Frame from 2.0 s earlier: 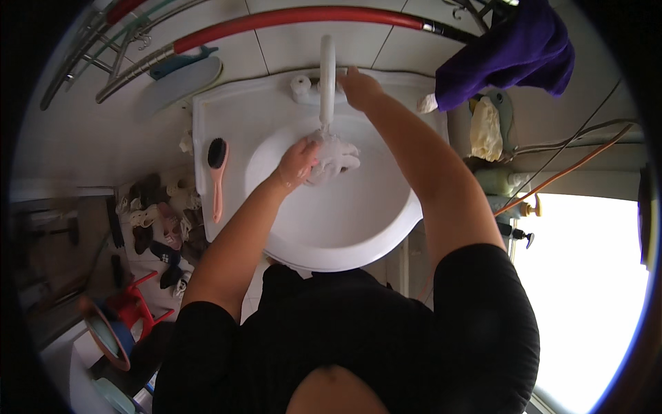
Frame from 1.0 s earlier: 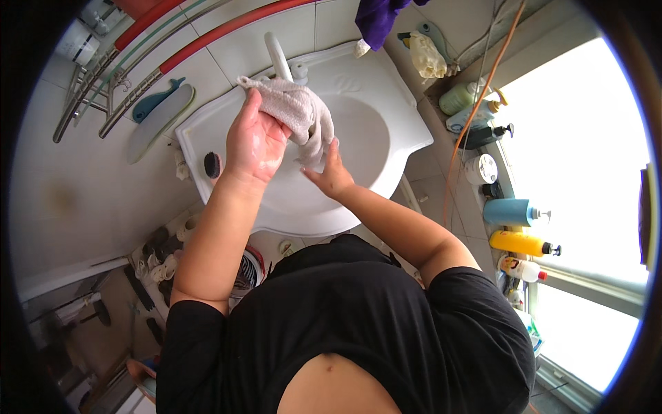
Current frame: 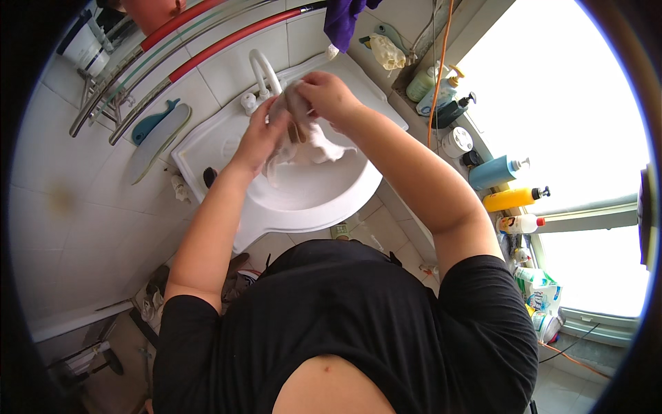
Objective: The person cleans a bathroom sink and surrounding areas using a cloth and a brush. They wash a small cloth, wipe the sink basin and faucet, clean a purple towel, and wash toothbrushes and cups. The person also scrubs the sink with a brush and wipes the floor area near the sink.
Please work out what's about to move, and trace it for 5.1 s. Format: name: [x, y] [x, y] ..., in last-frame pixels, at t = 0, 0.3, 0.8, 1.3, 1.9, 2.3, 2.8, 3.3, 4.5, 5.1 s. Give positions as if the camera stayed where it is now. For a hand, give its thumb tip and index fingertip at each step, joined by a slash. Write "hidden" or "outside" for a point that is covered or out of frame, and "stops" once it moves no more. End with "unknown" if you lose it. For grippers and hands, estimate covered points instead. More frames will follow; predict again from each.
small light gray cloth: [300, 129] [291, 140] [301, 146] [307, 144] [305, 143] [309, 137] [298, 125] [298, 146] [334, 82] [305, 104]
pink brush with black bristles: [210, 179] [210, 179] [210, 179] [210, 179] [210, 179] [210, 179] [210, 179] [210, 179] [210, 179] [218, 193]
left hand: [285, 118]/[282, 101] [289, 102]/[282, 95] [277, 124]/[281, 119] [279, 122]/[281, 118] [300, 135]/[308, 132] [287, 143]/[286, 138] [276, 121]/[285, 120] [303, 144]/[303, 151] [292, 111]/[285, 110] [234, 216]/[220, 218]
right hand: [298, 86]/[296, 89] [310, 98]/[310, 103] [320, 132]/[297, 138] [320, 131]/[296, 144] [290, 131]/[290, 129] [324, 137]/[312, 134] [301, 133]/[298, 115] [291, 193]/[288, 190] [355, 74]/[371, 70] [305, 103]/[305, 85]

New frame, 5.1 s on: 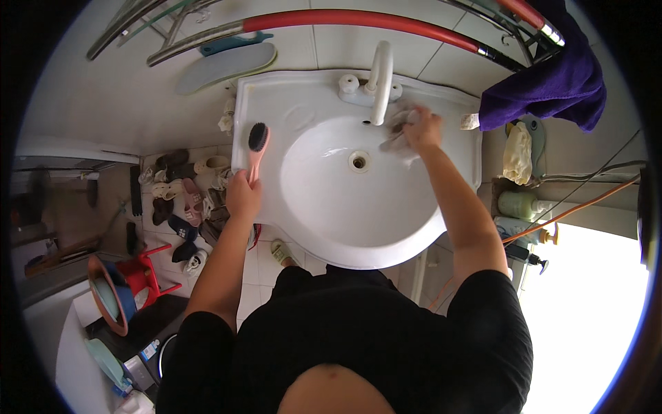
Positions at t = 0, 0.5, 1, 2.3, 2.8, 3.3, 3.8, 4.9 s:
small light gray cloth: [403, 132] [280, 115] [281, 120] [444, 197] [449, 118] [454, 113] stops
pink brush with black bristles: [255, 157] [208, 220] [186, 268] [281, 192] [262, 168] [249, 157] [281, 203] [357, 180]
left hand: [259, 182]/[246, 174] [224, 243]/[219, 239] [204, 285]/[201, 282] [270, 215]/[267, 211] [262, 191]/[260, 190] [260, 168]/[264, 166] [277, 222]/[284, 208] [339, 190]/[342, 183]
right hand: [406, 127]/[419, 108] [296, 137]/[309, 102] [267, 116]/[273, 95] [453, 202]/[463, 191] [473, 117]/[483, 114] [376, 182]/[379, 169] [388, 104]/[403, 98] [363, 142]/[357, 143]

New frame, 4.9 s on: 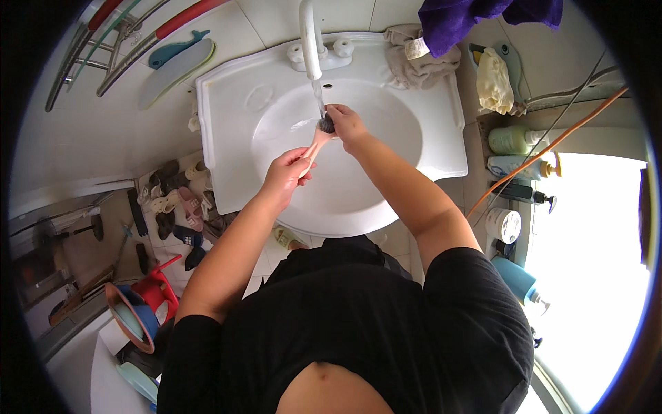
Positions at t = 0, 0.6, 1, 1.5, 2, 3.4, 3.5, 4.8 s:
pink brush with black bristles: [318, 143] [297, 141] [288, 155] [257, 165] [277, 138] [215, 121] [215, 121] hidden
left hand: [308, 159]/[312, 152] [286, 164]/[290, 153] [279, 178]/[280, 160] [265, 185]/[263, 169] [290, 221]/[288, 192] [231, 305]/[232, 303] [234, 307]/[235, 305] [259, 373]/[262, 371]
right hand: [327, 107]/[324, 110] [348, 71]/[346, 58] [348, 52]/[344, 46] [348, 92]/[347, 97] [310, 151]/[306, 152] [213, 149]/[205, 135] [208, 155]/[199, 142] [197, 336]/[194, 328]

